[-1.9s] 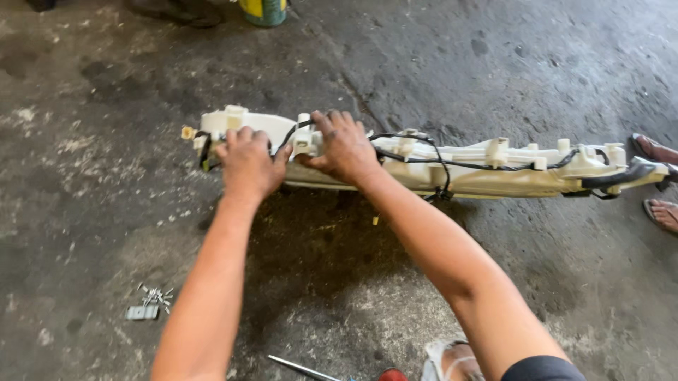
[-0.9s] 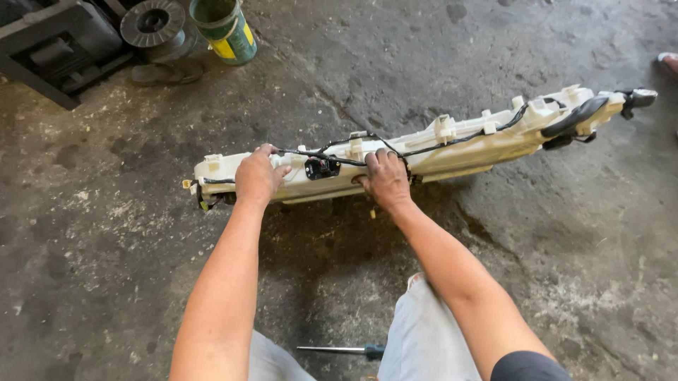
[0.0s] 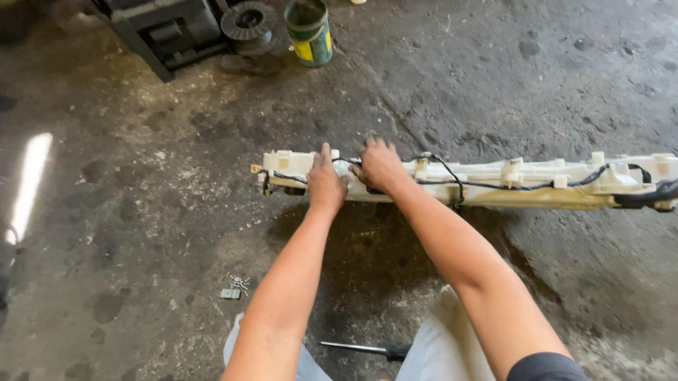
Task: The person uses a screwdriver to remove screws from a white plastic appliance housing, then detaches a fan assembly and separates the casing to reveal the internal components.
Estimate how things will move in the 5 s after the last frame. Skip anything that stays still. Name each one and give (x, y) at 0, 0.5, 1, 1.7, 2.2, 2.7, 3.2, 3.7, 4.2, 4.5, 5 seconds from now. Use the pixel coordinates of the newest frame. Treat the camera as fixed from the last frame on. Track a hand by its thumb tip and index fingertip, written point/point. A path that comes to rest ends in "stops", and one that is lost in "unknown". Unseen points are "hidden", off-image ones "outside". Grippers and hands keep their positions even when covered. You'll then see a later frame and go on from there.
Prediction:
white plastic blower housing: (466, 182) (469, 185) (446, 184) (453, 187) (450, 189) (450, 188) (446, 189) (447, 191) (451, 192) (438, 196) (450, 191)
black wiring harness: (450, 182) (457, 187) (454, 185) (454, 185) (454, 185) (469, 176) (472, 194) stops
left hand: (348, 180)/(323, 143) (343, 182)/(337, 157) (346, 180)/(334, 157) (340, 182)/(328, 158) (341, 177)/(331, 152) (338, 180)/(326, 155) (336, 183)/(324, 157) (331, 188)/(318, 164) (331, 192)/(317, 168) (331, 198)/(318, 174) (335, 186)/(324, 164)
right hand: (350, 166)/(358, 152) (347, 161)/(354, 162) (497, 192)/(524, 178) (508, 196)/(554, 175) (527, 207)/(562, 199) (577, 196)/(583, 165) (618, 198)/(624, 181) (608, 192)/(619, 192) (609, 195)/(604, 179) (614, 195)/(606, 186) (609, 169)/(603, 201)

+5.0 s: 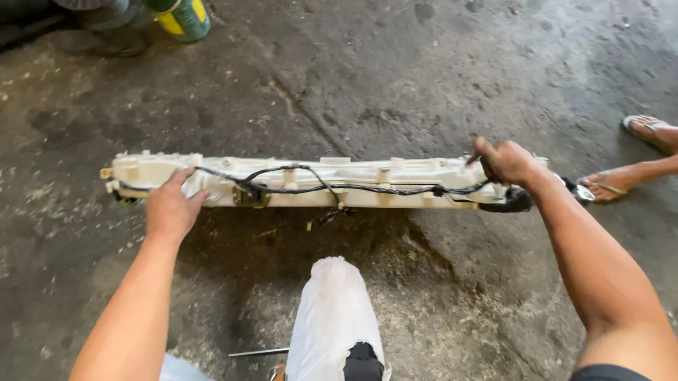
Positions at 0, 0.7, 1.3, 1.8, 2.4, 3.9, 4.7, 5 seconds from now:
black wiring harness: (326, 187) (326, 187) (326, 187) (325, 189) (311, 160) stops
left hand: (208, 191)/(191, 168) (214, 188)/(200, 163) (225, 187)/(206, 160) (224, 184)/(205, 149) (222, 179)/(209, 149) (215, 166)/(217, 148) (216, 174)/(214, 150) (223, 176)/(214, 148)
right hand: (476, 143)/(476, 173) (320, 206)/(340, 171) (259, 187)/(252, 148) (230, 177)/(236, 166) (255, 202)/(241, 170) (268, 186)/(268, 169) (261, 186)/(269, 184) (278, 199)/(269, 187)

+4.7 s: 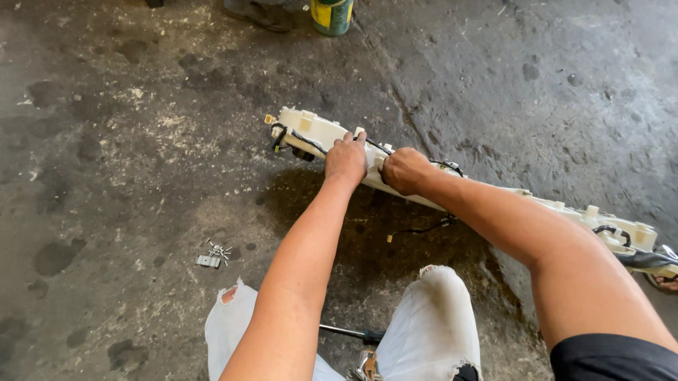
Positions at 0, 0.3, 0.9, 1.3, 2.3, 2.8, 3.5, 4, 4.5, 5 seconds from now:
white plastic blower housing: (453, 190) (459, 190) (461, 189) (464, 193) (467, 201) (469, 203) (469, 197) (462, 198) (455, 198) (465, 194)
black wiring harness: (450, 166) (450, 166) (450, 166) (450, 166) (458, 182) (463, 171) (446, 200) (444, 202) (440, 202) (452, 189)
left hand: (357, 154)/(361, 133) (362, 157)/(362, 132) (364, 164)/(361, 133) (365, 163)/(362, 131) (357, 163)/(356, 124) (358, 166)/(356, 119) (362, 153)/(359, 129) (354, 131)/(345, 133) (341, 153)/(342, 133) (340, 133)/(349, 132)
right hand: (388, 177)/(395, 178) (404, 193)/(397, 180) (401, 189)/(392, 175) (401, 184)/(391, 170) (374, 152)/(383, 138) (363, 128)/(364, 128) (360, 182)/(370, 142) (367, 158)/(380, 136) (372, 137)/(376, 137) (366, 145)/(367, 140)

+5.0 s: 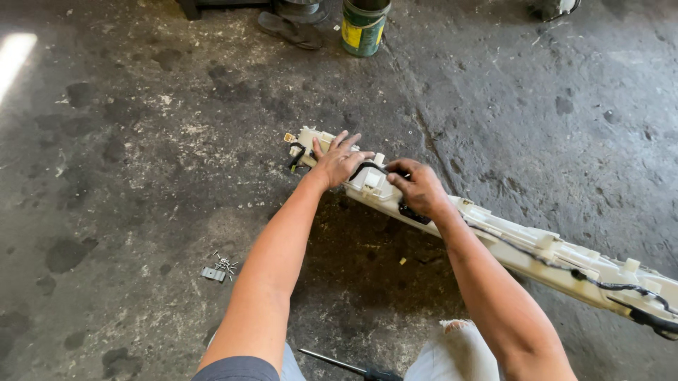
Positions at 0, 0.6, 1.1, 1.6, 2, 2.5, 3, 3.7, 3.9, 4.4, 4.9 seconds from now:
white plastic blower housing: (489, 233) (488, 241) (490, 241) (473, 245) (455, 264) (428, 285) (402, 282) (393, 282) (395, 274) (406, 293) (406, 293)
screwdriver with black and blue handle: (356, 369) (356, 369) (356, 369) (356, 369) (356, 369) (356, 369) (356, 369) (356, 369) (356, 369) (355, 369) (318, 301)
black wiring harness: (477, 229) (461, 244) (452, 251) (465, 281) (465, 281) (400, 309) (342, 335) (339, 333) (363, 342) (298, 314) (347, 351)
left hand: (361, 157)/(370, 156) (373, 169)/(369, 148) (378, 162)/(372, 143) (373, 176)/(366, 156) (330, 215)/(286, 218) (325, 261)/(330, 260) (303, 271)/(299, 265) (278, 267)/(272, 247) (276, 266)/(279, 259) (277, 274)/(275, 268) (316, 281)/(312, 275)
right hand: (387, 173)/(388, 167) (369, 207)/(367, 191) (353, 220)/(361, 207) (390, 235)/(389, 194) (387, 269)/(404, 223) (359, 304)/(348, 283) (327, 292)/(313, 286) (319, 298)/(317, 293) (344, 301)/(342, 297) (321, 355)/(330, 343) (302, 309)/(308, 310)

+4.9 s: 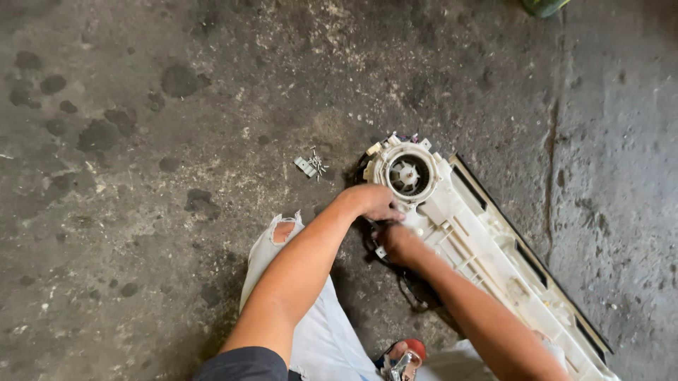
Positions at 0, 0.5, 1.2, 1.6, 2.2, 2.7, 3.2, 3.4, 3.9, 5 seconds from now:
white plastic blower housing: (493, 270) (487, 267) (474, 270) (475, 275) (473, 272) (523, 280) stops
screwdriver with black and blue handle: (408, 240) (429, 137) (401, 147) (403, 149) (406, 147) (391, 157) (382, 160) (382, 159) (377, 164) hidden
left hand: (403, 220)/(395, 213) (403, 162)/(406, 155) (388, 161)/(395, 152) (388, 162)/(393, 155) (383, 163)/(387, 156) (385, 160)/(383, 172) (373, 172)/(375, 174) (369, 172)/(372, 170) (354, 181)/(366, 165) (368, 172)/(363, 168)
right hand: (377, 238)/(379, 241) (436, 146)/(443, 121) (402, 152)/(405, 132) (406, 152)/(409, 131) (400, 148)/(421, 134) (404, 160)/(396, 135) (391, 164)/(382, 147) (390, 158)/(388, 142) (394, 170)/(373, 158) (377, 179)/(360, 152)

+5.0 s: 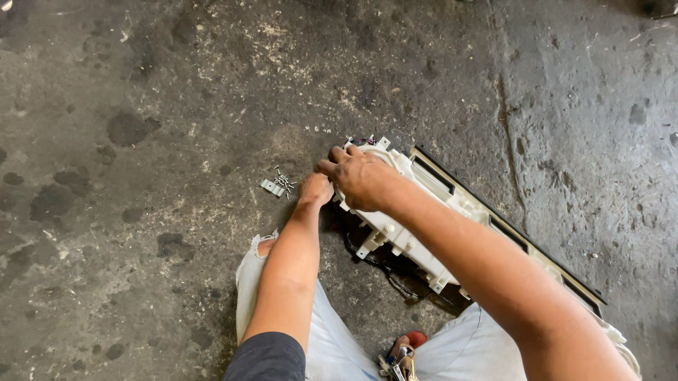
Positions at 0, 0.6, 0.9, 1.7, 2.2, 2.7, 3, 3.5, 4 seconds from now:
white plastic blower housing: (477, 233) (477, 233) (477, 233) (477, 233) (477, 233) (477, 233) (477, 233) (477, 233) (509, 265)
screwdriver with black and blue handle: hidden hidden hidden hidden (376, 184) (356, 249) (326, 298) hidden hidden
left hand: (335, 179)/(330, 176) (338, 185)/(330, 174) (336, 189)/(336, 175) (326, 176)/(327, 180) (324, 180)/(327, 177) (320, 178)/(325, 174) (321, 179)/(325, 174) (319, 170)/(312, 165) (361, 214)/(360, 188)
right hand: (336, 186)/(315, 163) (338, 185)/(323, 157) (342, 183)/(334, 151) (351, 175)/(341, 154) (396, 198)/(386, 184) (374, 269)/(372, 249) (368, 279)/(365, 258) (365, 266)/(367, 246) (368, 257)/(372, 242)

